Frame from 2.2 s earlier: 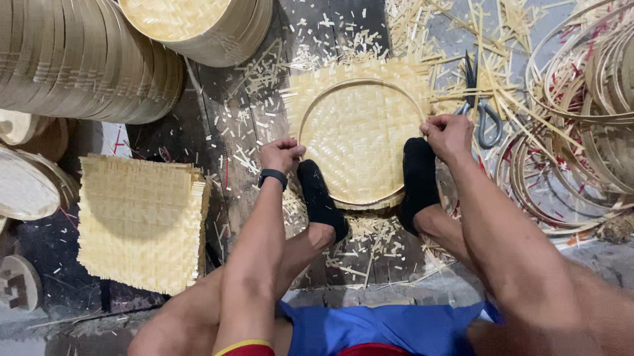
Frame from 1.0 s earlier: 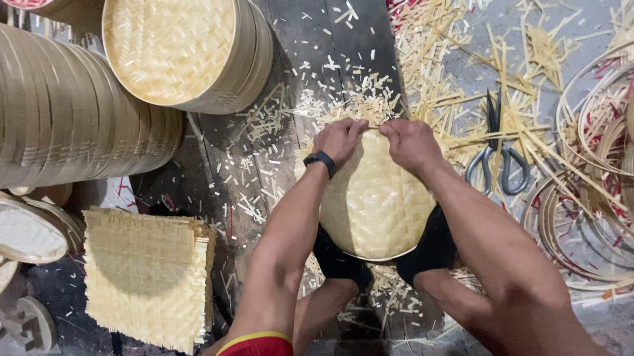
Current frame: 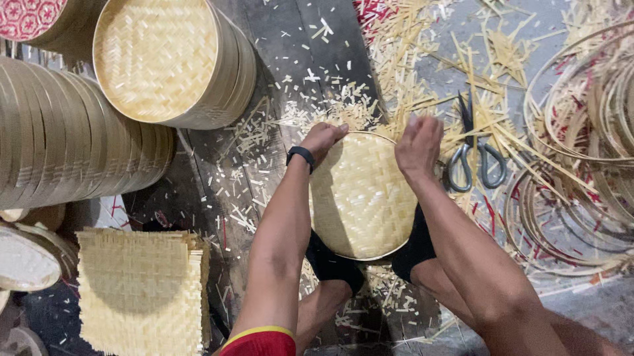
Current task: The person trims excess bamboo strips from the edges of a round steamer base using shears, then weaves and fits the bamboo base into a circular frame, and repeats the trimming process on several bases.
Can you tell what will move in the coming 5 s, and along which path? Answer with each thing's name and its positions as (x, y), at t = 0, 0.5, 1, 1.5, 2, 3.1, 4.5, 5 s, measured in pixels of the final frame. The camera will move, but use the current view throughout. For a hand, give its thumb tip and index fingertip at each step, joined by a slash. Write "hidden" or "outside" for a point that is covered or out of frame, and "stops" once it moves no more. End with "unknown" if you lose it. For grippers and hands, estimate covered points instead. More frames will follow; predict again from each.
woven bamboo mat: (365, 194) (368, 196) (366, 197) (376, 165) (371, 180) (373, 192) stops
thin bamboo hoop: (365, 196) (370, 196) (367, 198) (376, 166) (371, 181) (372, 190) stops
large metal shears: (472, 144) (472, 144) (472, 144) (472, 144) (472, 144) (472, 144) (482, 205) (449, 177)
left hand: (348, 126)/(339, 134) (305, 158)/(310, 167) (299, 165)/(302, 171) (294, 186)/(292, 186) (289, 179)/(299, 183) (358, 209)/(317, 190) (392, 206)/(381, 170) (389, 209)/(384, 171)
right hand: (400, 116)/(402, 120) (305, 153)/(339, 157) (384, 133)/(387, 121) (507, 207)/(518, 204) (438, 170)/(443, 173) (382, 196)/(372, 166) (477, 224)/(483, 217) (455, 191)/(468, 183)

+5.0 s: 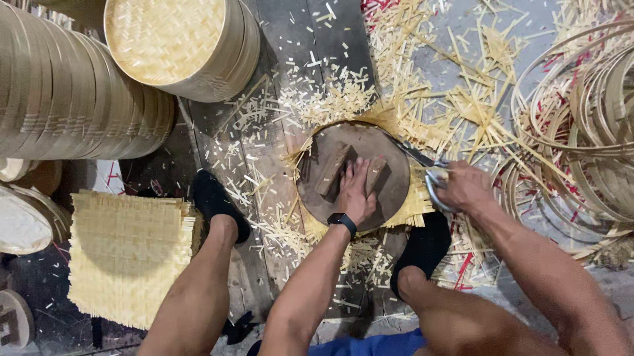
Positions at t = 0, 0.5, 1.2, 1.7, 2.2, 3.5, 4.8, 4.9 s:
woven bamboo mat: (355, 179) (354, 182) (357, 179) (359, 179) (359, 185) (347, 188) (342, 192) (342, 192)
thin bamboo hoop: (354, 177) (354, 180) (356, 177) (359, 176) (359, 182) (348, 189) (344, 194) (344, 194)
round wooden mold with two handles: (354, 176) (354, 179) (357, 176) (358, 175) (359, 181) (347, 188) (343, 193) (343, 193)
large metal shears: (428, 168) (468, 158) (443, 195) (433, 159) (424, 153) (423, 157) (412, 159) (413, 160)
left hand: (371, 196)/(367, 159) (358, 213)/(372, 179) (370, 199)/(375, 163) (370, 200)/(376, 163) (364, 211)/(377, 173) (367, 164)/(314, 176) (374, 206)/(337, 163) (374, 208)/(339, 164)
right hand: (433, 182)/(447, 175) (443, 182)/(446, 185) (437, 202)/(453, 194) (432, 168)/(457, 160) (418, 164)/(445, 158) (430, 165)/(446, 165) (421, 165)/(433, 157) (415, 166)/(434, 158)

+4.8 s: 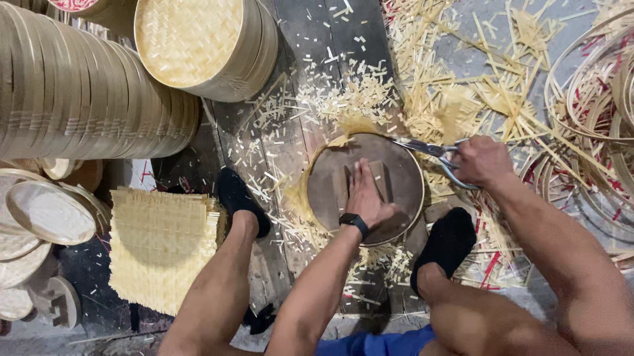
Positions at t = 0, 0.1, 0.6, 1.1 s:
left hand: (396, 202)/(359, 158) (396, 203)/(361, 158) (388, 210)/(374, 164) (374, 213)/(387, 175)
right hand: (448, 160)/(462, 151) (441, 160)/(463, 152) (437, 160)/(457, 154) (433, 158)/(457, 155)

